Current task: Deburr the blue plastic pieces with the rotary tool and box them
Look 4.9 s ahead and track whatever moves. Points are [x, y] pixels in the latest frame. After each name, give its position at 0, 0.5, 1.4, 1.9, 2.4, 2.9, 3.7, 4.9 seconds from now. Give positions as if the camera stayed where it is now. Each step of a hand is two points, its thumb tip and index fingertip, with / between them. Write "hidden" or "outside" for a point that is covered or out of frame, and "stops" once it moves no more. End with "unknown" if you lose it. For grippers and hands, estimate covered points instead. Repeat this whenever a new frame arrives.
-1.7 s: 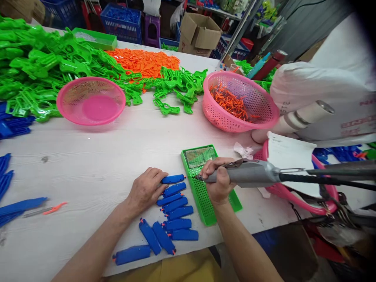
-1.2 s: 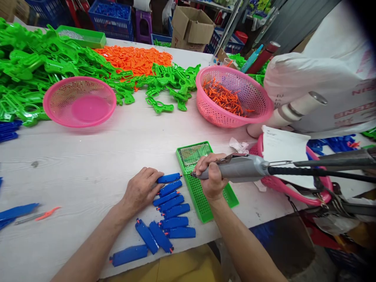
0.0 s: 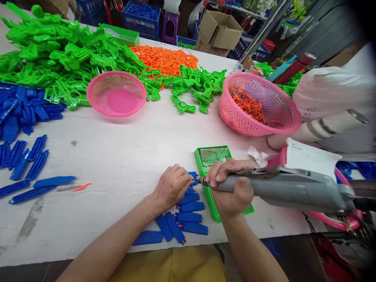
grey rotary tool: [282, 189] [284, 189] [260, 176] [254, 173] [289, 177] [266, 169] [264, 168] [244, 174]
left hand: [192, 180]/[192, 181] [192, 181]/[195, 180] [179, 179]/[182, 175] [180, 179]/[182, 176] [180, 179]/[181, 176] [178, 177]/[181, 173] [178, 178]/[180, 175] [180, 180]/[180, 177]
right hand: [240, 176]/[232, 173] [243, 177]/[234, 173] [228, 166]/[225, 165] [222, 164]/[221, 166] [254, 164]/[247, 165] [238, 159]/[238, 160] [237, 159]/[237, 161] [212, 167]/[211, 166]

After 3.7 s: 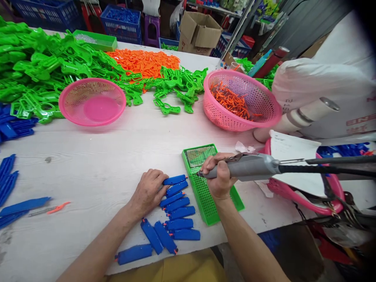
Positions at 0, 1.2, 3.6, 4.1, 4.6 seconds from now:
grey rotary tool: [246, 167] [223, 177] hidden hidden hidden
handful of blue plastic pieces: [156, 238] [156, 238] [164, 241] [162, 230] [121, 234]
left hand: [167, 184]/[169, 180] [169, 185]/[170, 183] [174, 243]/[167, 219] [170, 231]/[164, 212] [135, 239]/[121, 228]
right hand: [219, 160]/[220, 162] [191, 173]/[193, 171] [173, 230]/[174, 209] unknown

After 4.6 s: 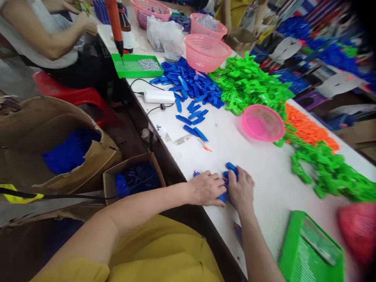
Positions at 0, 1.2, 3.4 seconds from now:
handful of blue plastic pieces: [214, 192] [146, 199] hidden
left hand: [225, 207]/[220, 190] [151, 204]/[151, 199] unknown

